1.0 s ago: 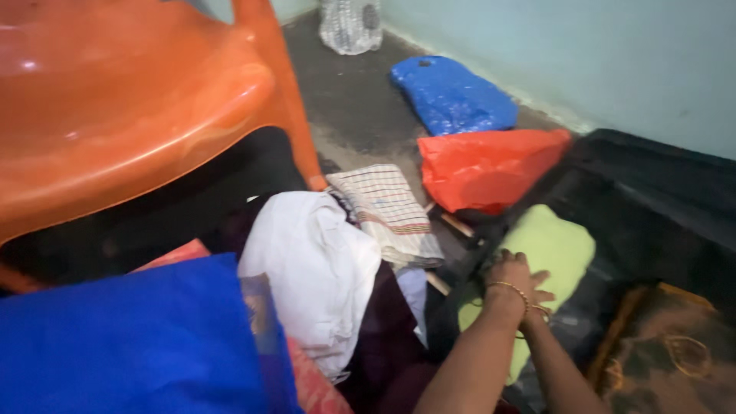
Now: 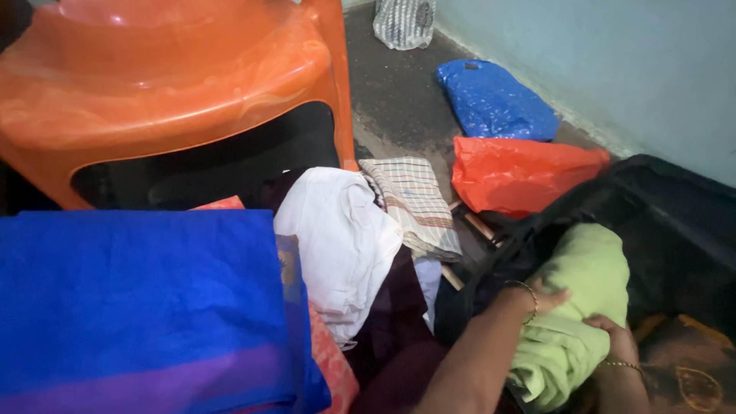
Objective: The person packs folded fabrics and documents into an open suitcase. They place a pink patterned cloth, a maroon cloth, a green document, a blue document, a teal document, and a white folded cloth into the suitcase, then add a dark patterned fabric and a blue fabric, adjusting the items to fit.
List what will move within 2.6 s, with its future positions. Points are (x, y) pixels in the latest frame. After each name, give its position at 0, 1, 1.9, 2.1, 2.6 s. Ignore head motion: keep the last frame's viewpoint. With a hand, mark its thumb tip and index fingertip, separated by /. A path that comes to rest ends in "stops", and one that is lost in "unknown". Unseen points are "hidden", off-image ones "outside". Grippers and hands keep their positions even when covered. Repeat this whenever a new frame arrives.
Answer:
light green folded cloth: (572, 310) (483, 281) outside outside outside
left hand: (573, 294)/(539, 274) (465, 223)/(477, 212) outside/(66, 363) (5, 368)/outside outside/(163, 355)
right hand: (589, 314)/(584, 312) (546, 313)/(591, 251) outside/(105, 373) outside/(145, 359) (260, 381)/(283, 301)

